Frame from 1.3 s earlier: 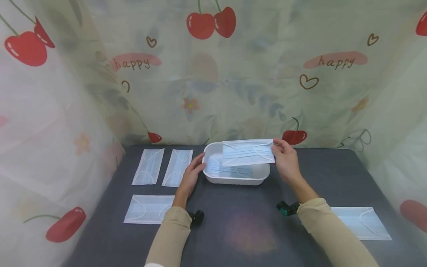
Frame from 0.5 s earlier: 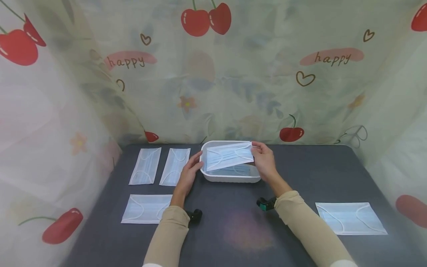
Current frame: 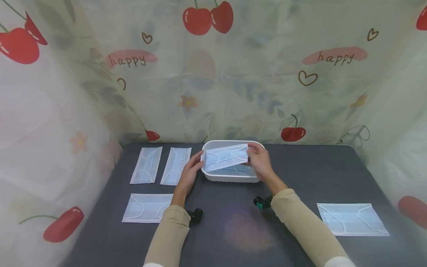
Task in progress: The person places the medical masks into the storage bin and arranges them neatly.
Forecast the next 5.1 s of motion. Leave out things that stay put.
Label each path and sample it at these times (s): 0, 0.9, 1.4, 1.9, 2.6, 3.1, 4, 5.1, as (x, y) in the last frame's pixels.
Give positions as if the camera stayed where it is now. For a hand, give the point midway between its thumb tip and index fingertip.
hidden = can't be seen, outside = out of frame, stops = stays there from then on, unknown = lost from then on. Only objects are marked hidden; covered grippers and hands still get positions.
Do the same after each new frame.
right hand: (245, 146) (241, 149) (241, 150) (242, 151) (252, 154) (263, 156) (290, 161) (321, 178)

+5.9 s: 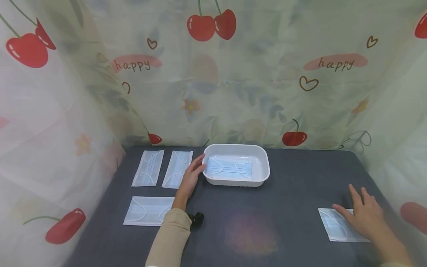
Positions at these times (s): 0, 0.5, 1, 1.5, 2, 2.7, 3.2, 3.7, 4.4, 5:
light blue medical mask: (348, 225) (348, 225) (352, 226) (354, 226) (346, 224) (332, 212) (322, 204) (316, 195) (303, 185) (294, 177)
right hand: (338, 190) (346, 198) (353, 203) (361, 205) (354, 204) (346, 193) (336, 186) (329, 180) (317, 171) (307, 163)

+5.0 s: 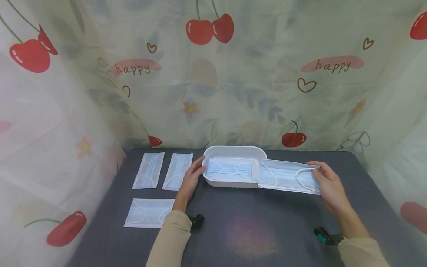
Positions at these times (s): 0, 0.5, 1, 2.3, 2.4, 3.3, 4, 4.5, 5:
light blue medical mask: (289, 177) (279, 169) (267, 163) (240, 161) (238, 161) (228, 162) (228, 165) (230, 169) (230, 169)
right hand: (306, 164) (296, 156) (285, 151) (259, 150) (258, 150) (244, 150) (241, 153) (246, 151) (255, 150)

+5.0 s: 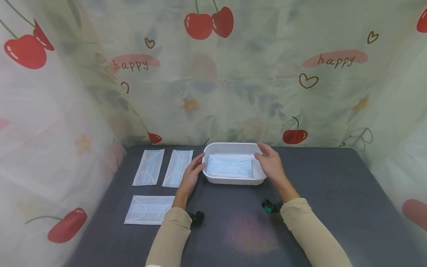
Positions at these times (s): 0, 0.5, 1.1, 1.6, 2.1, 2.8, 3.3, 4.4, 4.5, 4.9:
left hand: (205, 157) (205, 157) (205, 157) (205, 157) (205, 157) (193, 158) (182, 165) (176, 171) (175, 170) (171, 167)
right hand: (255, 147) (265, 155) (263, 161) stops

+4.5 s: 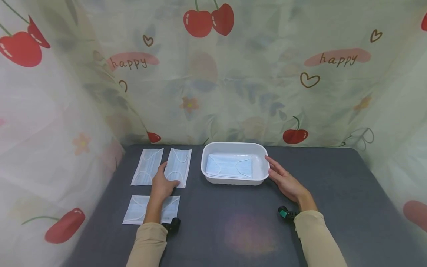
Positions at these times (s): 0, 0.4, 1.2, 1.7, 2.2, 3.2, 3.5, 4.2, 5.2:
light blue medical mask: (177, 168) (179, 165) (174, 152) (180, 142) (192, 141) (218, 145) (225, 147) (231, 158) (230, 162)
left hand: (174, 170) (170, 167) (163, 156) (167, 147) (178, 143) (202, 140) (209, 141) (218, 148) (217, 152)

